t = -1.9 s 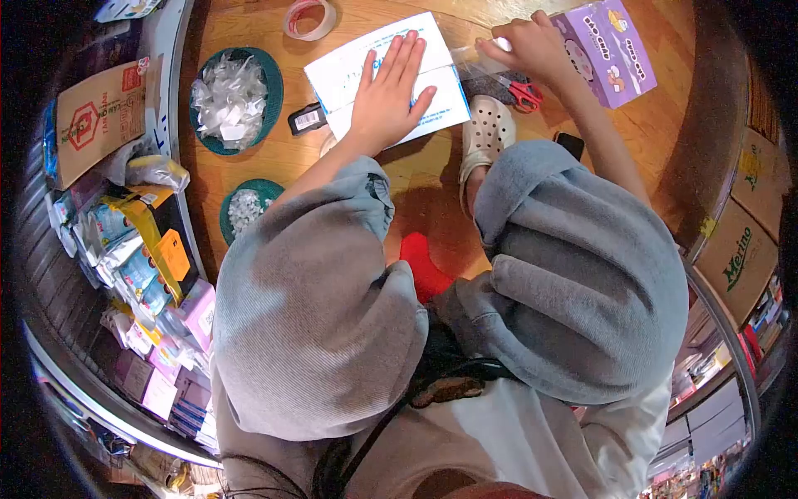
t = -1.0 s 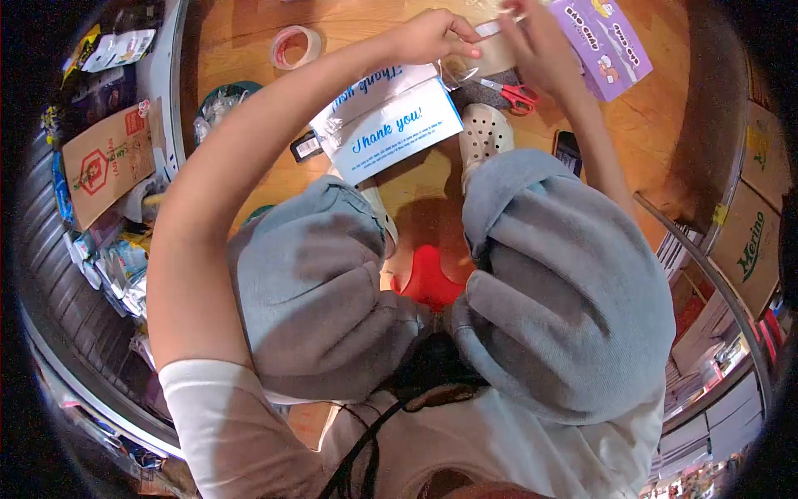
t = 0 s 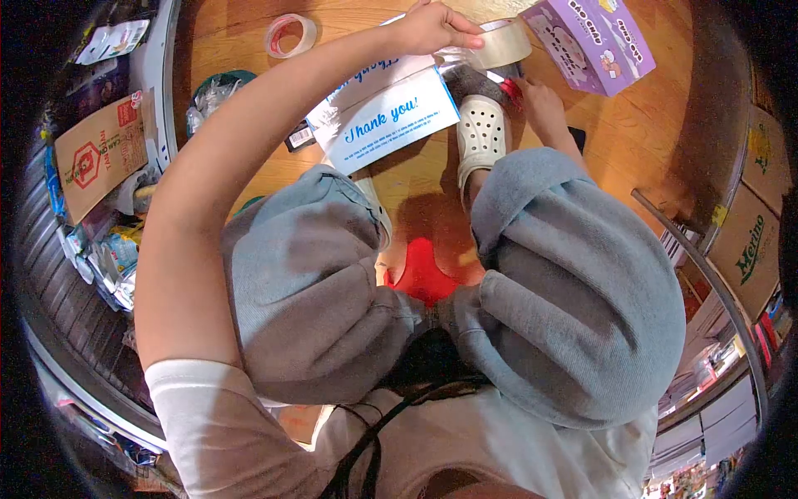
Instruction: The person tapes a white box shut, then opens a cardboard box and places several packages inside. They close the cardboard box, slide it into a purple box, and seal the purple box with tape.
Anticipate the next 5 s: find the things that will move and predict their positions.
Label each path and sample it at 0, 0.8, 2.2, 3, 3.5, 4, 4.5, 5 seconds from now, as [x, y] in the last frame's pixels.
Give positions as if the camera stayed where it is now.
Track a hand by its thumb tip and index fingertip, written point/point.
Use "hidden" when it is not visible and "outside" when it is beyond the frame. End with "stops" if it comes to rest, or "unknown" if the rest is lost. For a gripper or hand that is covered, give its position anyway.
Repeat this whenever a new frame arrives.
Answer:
wide clear tape roll: [497, 45] [496, 43] [479, 5] [411, 1] stops
red-handled scissors: [505, 86] [488, 112] [524, 91] [517, 90] stops
left hand: [477, 43]/[480, 39] [481, 39]/[482, 47] [433, 1]/[422, 9] [356, 88]/[363, 45] [355, 103]/[354, 58] stops
right hand: [521, 96]/[516, 81] [490, 138]/[486, 112] [531, 111]/[533, 99] [482, 66]/[484, 74] [441, 64]/[444, 77] [433, 67]/[446, 85] [434, 51]/[427, 62] [423, 56]/[434, 61]

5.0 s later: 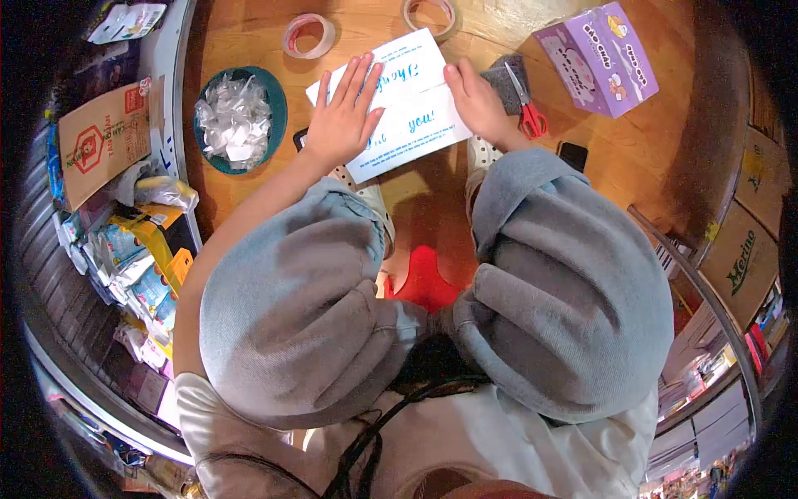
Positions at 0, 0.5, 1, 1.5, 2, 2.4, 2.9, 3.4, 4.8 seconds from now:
white and blue Thank you box: [391, 104] [392, 102] [604, 38] [649, 56] [667, 22] stops
large purple cardboard box: hidden outside outside outside outside outside outside hidden [416, 57]
small purple cartoon box: [597, 59] [597, 59] [597, 59] [597, 59] [582, 65] [609, 37] stops
gray cloth: [504, 84] [504, 84] [504, 84] [504, 84] [504, 84] [504, 84] [505, 47] [577, 77] [577, 77]
left hand: [380, 108]/[380, 67] [405, 138]/[430, 110] [337, 43]/[359, 19] [356, 68]/[380, 59] [371, 105]/[394, 98] [363, 110]/[382, 104] [335, 72]/[346, 66] outside [297, 82]/[303, 53]
right hand: [446, 70]/[453, 75] [433, 78]/[444, 48] [681, 72]/[665, 66] [709, 103]/[706, 106] [570, 90]/[576, 75] [575, 73]/[586, 66] [544, 56]/[546, 49] [596, 95]/[613, 83] [487, 91]/[466, 28]

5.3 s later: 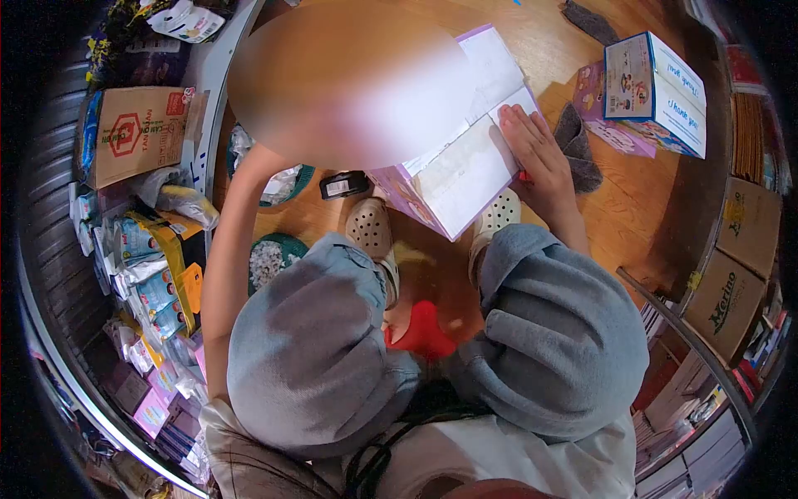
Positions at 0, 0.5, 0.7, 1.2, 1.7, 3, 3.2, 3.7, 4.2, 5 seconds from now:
large purple cardboard box: [449, 135] [453, 132] [454, 132] [453, 132] [451, 133] [407, 189] [418, 191] [419, 188] stops
left hand: [353, 141]/[361, 118] [351, 144]/[361, 120] [353, 145]/[360, 122] [356, 147]/[362, 122] [358, 147]/[365, 125] [341, 128]/[357, 109] [325, 92]/[357, 117] [318, 92]/[354, 127] [344, 112]/[356, 133] [329, 107]/[361, 134]
right hand: [505, 164]/[500, 120] [506, 162]/[503, 132] [507, 159]/[501, 135] [507, 159]/[498, 135] [502, 168]/[499, 133] [495, 143]/[482, 139] [485, 144]/[472, 148] [474, 140]/[455, 146] [471, 149]/[458, 157] [490, 149]/[485, 140]

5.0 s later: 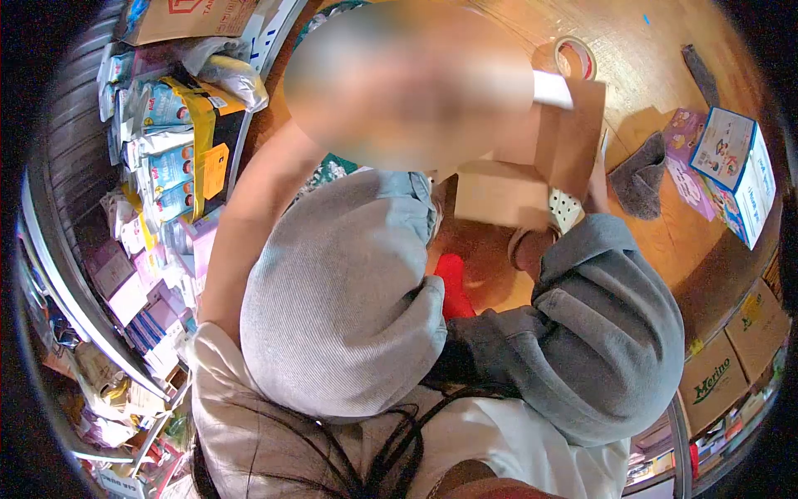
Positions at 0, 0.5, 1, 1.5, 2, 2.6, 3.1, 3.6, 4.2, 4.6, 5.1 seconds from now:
large purple cardboard box: [524, 143] [513, 161] [513, 161] [513, 161] [513, 161] [513, 161] [513, 161] hidden hidden hidden hidden
blue cartoon mask package: hidden hidden hidden hidden [99, 195] [675, 112] [527, 83] [500, 69] [494, 71] hidden hidden
left hand: [450, 24]/[468, 65] [407, 76]/[398, 57] [201, 182]/[192, 169] [161, 187]/[145, 182] [84, 292]/[83, 304] outside/[177, 326] [478, 84]/[473, 48] [437, 35]/[431, 45] [443, 88]/[437, 97] [452, 104]/[449, 121] [452, 128]/[442, 142]
right hand: [586, 139]/[580, 127] [621, 157]/[626, 133] [753, 313]/[753, 270] [709, 450]/[728, 405] unknown

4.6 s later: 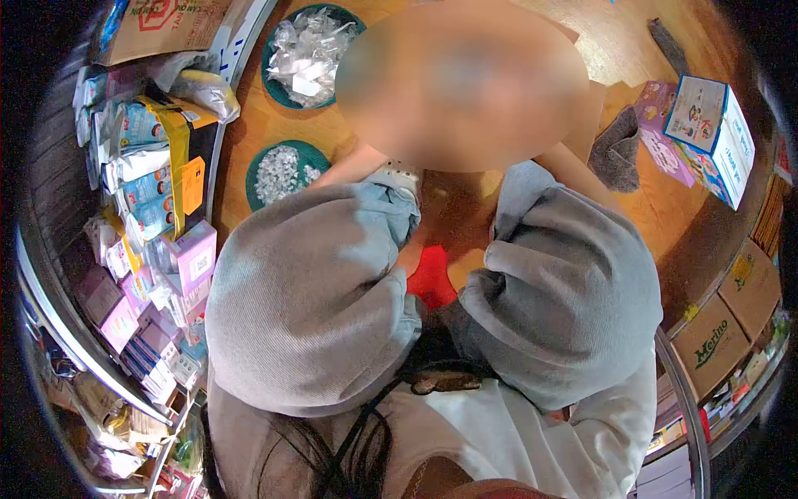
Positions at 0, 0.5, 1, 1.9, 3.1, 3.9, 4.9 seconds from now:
white and navy mask package: hidden hidden hidden [89, 158] [514, 99] [502, 112] [499, 113]
left hand: [419, 94]/[418, 111] [421, 118]/[413, 133] [380, 115]/[388, 117] [65, 192]/[57, 175] [494, 61]/[468, 40] [468, 116]/[465, 111] [463, 130]/[458, 125]
right hand: [484, 89]/[478, 68] [479, 108]/[480, 81] [471, 113]/[463, 78] [552, 59]/[542, 50] [585, 105]/[591, 92] [535, 90]/[533, 89] [497, 130]/[506, 135]

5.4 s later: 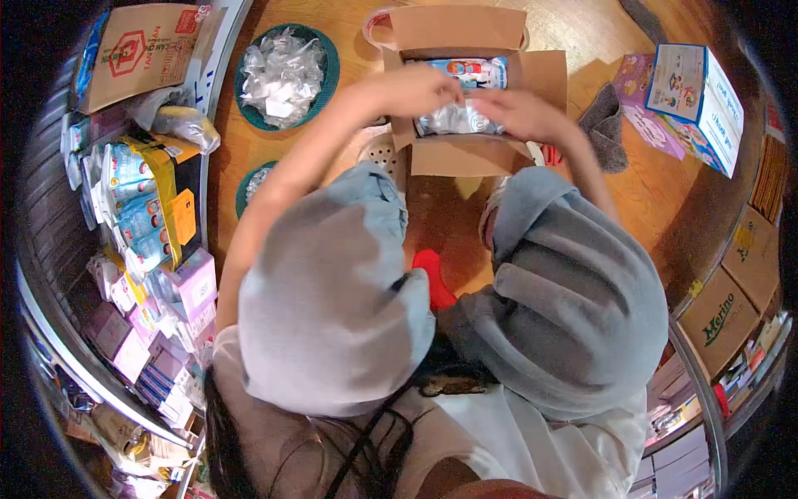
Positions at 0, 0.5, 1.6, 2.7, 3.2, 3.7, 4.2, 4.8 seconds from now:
wide clear tape roll: hidden hidden [501, 32] [501, 32] [507, 43] [488, 111] [531, 100] hidden
large purple cardboard box: [464, 96] [469, 94] [457, 110] [462, 106] [461, 107] [455, 106] stops
white and navy mask package: [459, 117] [480, 111] hidden hidden hidden hidden hidden hidden
left hand: [448, 98]/[453, 100] [429, 179]/[444, 110] [414, 108]/[394, 93] [440, 144]/[457, 104] [441, 143]/[457, 104] [437, 140]/[453, 102] [445, 104]/[459, 66] unknown
right hand: [474, 99]/[475, 103] [535, 112]/[533, 94] [512, 96]/[499, 96] [512, 63]/[507, 49] [521, 59]/[520, 46] [533, 101]/[512, 101] [548, 107]/[546, 96] unknown

